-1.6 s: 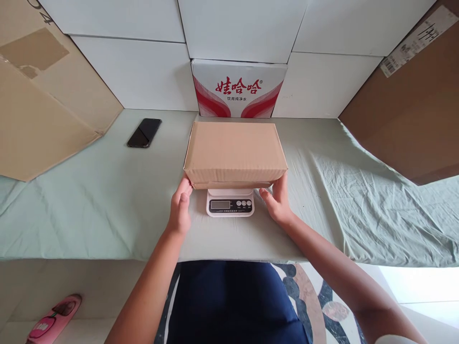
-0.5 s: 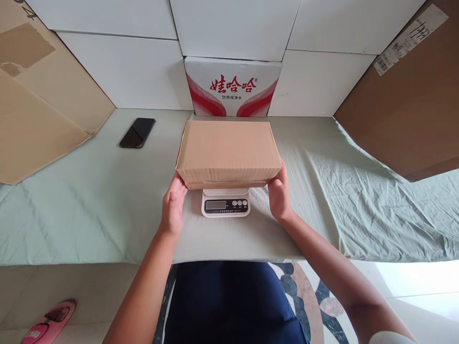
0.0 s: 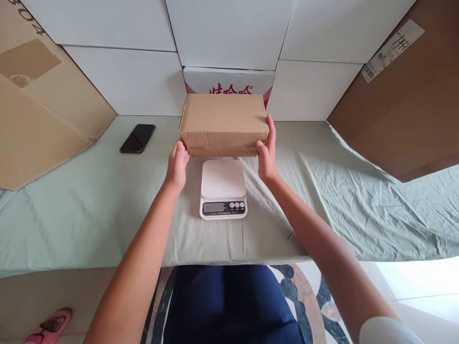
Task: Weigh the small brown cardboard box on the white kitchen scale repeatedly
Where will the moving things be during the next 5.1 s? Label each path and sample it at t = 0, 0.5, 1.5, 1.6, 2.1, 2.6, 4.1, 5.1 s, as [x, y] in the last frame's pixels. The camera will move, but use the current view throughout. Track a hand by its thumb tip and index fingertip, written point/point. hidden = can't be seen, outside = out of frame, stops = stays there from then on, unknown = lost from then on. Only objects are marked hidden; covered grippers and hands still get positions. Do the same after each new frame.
small brown cardboard box: [224, 124] [224, 133] [224, 133] [223, 133] [225, 145] [225, 159] [225, 158] [224, 135]
left hand: [178, 145]/[194, 135] [189, 142]/[200, 138] [186, 142]/[200, 138] [186, 142]/[200, 138] [175, 195]/[190, 164] [171, 201]/[190, 173] [170, 198]/[188, 170] [177, 140]/[191, 133]
right hand: [259, 142]/[268, 113] [251, 140]/[255, 123] unknown

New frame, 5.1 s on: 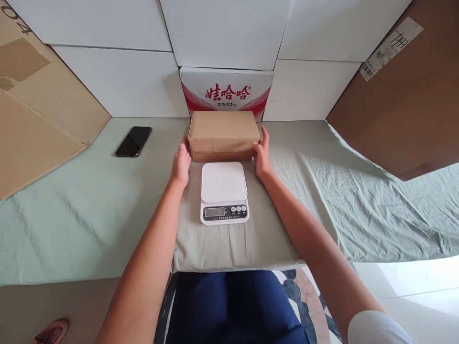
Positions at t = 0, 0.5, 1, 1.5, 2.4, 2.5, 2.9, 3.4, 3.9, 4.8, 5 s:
small brown cardboard box: [223, 136] [223, 135] [225, 127] [226, 161] [226, 160] [226, 160] [225, 161] [223, 129] [226, 136] [231, 143] [230, 158]
right hand: [256, 142]/[263, 125] [253, 146]/[256, 128] [257, 155]/[266, 126] [261, 192]/[272, 158] [280, 178]/[289, 152] [279, 179]/[286, 153] [265, 183]/[270, 155] [253, 139]/[261, 116] [280, 136]/[287, 128] [271, 176]/[284, 140] [270, 200]/[281, 160]

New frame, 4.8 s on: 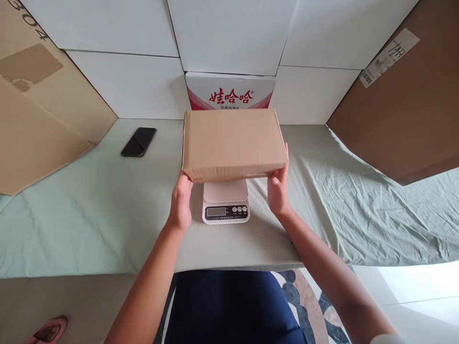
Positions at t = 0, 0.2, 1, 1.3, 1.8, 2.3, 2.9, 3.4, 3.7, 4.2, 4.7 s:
small brown cardboard box: [234, 145] [232, 160] [229, 162] [229, 162] [228, 162] [232, 153] [225, 140] [224, 139] [225, 139] [221, 130] [226, 161]
left hand: [177, 186]/[197, 161] [176, 212]/[196, 180] [171, 198]/[192, 168] [156, 201]/[174, 167] [162, 201]/[182, 168] [174, 187]/[194, 160] [183, 149]/[197, 141] [165, 146]/[178, 136] [182, 148]/[200, 141] [170, 162]/[191, 147] [169, 201]/[193, 175]
right hand: [271, 177]/[284, 143] [270, 200]/[282, 162] [265, 193]/[275, 160] [281, 183]/[291, 157] [272, 186]/[276, 158] [267, 170]/[275, 141] [254, 146]/[258, 131] [268, 143]/[273, 133] [253, 148]/[254, 132] [254, 157]/[264, 126] [260, 189]/[270, 157]

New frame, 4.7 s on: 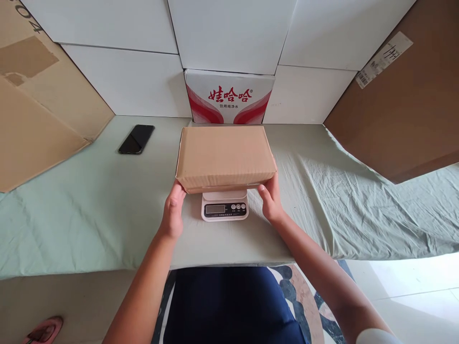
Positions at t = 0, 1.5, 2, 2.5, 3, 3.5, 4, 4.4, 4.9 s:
small brown cardboard box: [226, 159] [226, 155] [226, 133] [226, 135] [224, 136] [228, 155] [224, 161] stops
left hand: [169, 198]/[192, 172] [167, 186]/[192, 164] [187, 142]/[202, 138] [163, 140]/[179, 132] [185, 143]/[201, 139] [175, 194]/[196, 171] [172, 199]/[193, 177] [171, 196]/[193, 174] [161, 198]/[176, 166]
right hand: [259, 186]/[269, 155] [262, 176]/[268, 148] [251, 143]/[259, 124] [263, 142]/[270, 130] [252, 145]/[257, 126] [265, 190]/[276, 155] [263, 195]/[271, 160] [265, 191]/[275, 159] [281, 180]/[290, 155]

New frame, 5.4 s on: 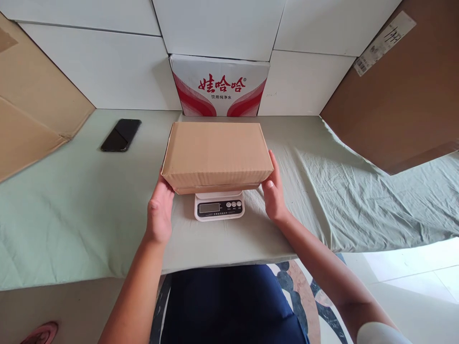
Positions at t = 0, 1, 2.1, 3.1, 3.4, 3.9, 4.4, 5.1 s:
small brown cardboard box: [217, 157] [218, 130] [214, 129] [215, 157] [215, 157] [215, 123] [218, 130] [219, 130]
left hand: [149, 200]/[179, 170] [163, 136]/[180, 127] [149, 170]/[180, 152] [148, 198]/[173, 168] [156, 194]/[180, 171] [156, 147]/[186, 141] [165, 135]/[178, 130] [179, 138]/[194, 135]
right hand: [267, 182]/[269, 151] [251, 137]/[258, 120] [253, 173]/[263, 135] [267, 187]/[271, 155] [263, 185]/[268, 153] [254, 151]/[258, 122] [252, 139]/[258, 125] [242, 143]/[250, 122]

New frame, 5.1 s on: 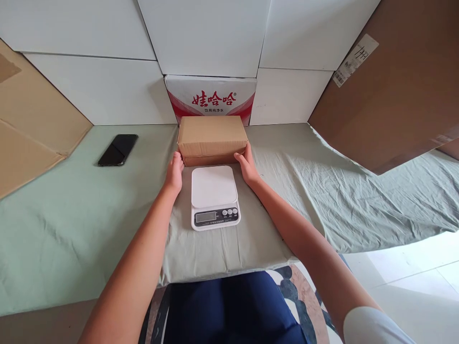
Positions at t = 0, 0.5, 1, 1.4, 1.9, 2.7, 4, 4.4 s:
small brown cardboard box: [212, 140] [214, 157] [212, 163] [212, 163] [211, 164] [212, 159] [209, 141] [209, 139]
left hand: [174, 151]/[189, 147] [158, 204]/[178, 177] [157, 207]/[180, 182] [155, 206]/[176, 179] [141, 204]/[157, 173] [151, 192]/[176, 167] [157, 148]/[176, 142] [163, 146]/[184, 142]
right hand: [234, 152]/[242, 132] [245, 195]/[256, 159] [246, 195]/[253, 164] [247, 194]/[254, 162] [261, 182]/[268, 157] [248, 178]/[253, 150] [245, 145]/[248, 133] [234, 151]/[234, 132]

